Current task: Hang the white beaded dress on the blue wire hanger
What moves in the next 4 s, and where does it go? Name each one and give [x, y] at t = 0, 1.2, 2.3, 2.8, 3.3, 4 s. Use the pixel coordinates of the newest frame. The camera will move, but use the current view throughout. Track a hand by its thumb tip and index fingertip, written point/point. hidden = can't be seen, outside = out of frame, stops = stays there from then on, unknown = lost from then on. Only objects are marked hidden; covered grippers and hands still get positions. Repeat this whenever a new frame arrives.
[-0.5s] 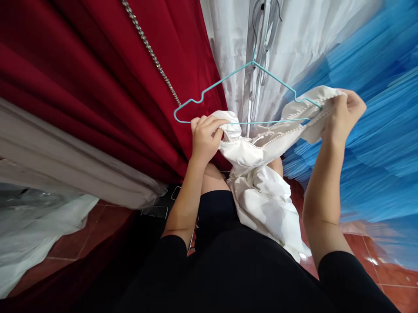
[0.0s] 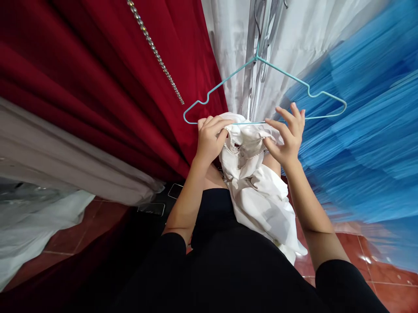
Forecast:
white beaded dress: [255, 174] [251, 173] [254, 168] [253, 169] [253, 168] [249, 167]
left hand: [224, 126]/[234, 123] [217, 106]/[217, 95] [235, 130]/[249, 131] [234, 129]/[247, 131] [236, 128]/[249, 129] [204, 102]/[204, 93]
right hand: [263, 135]/[264, 126] [265, 130]/[256, 126] [337, 105]/[343, 102] [330, 120]/[333, 115] [282, 101]/[287, 99] [246, 127]/[242, 122]

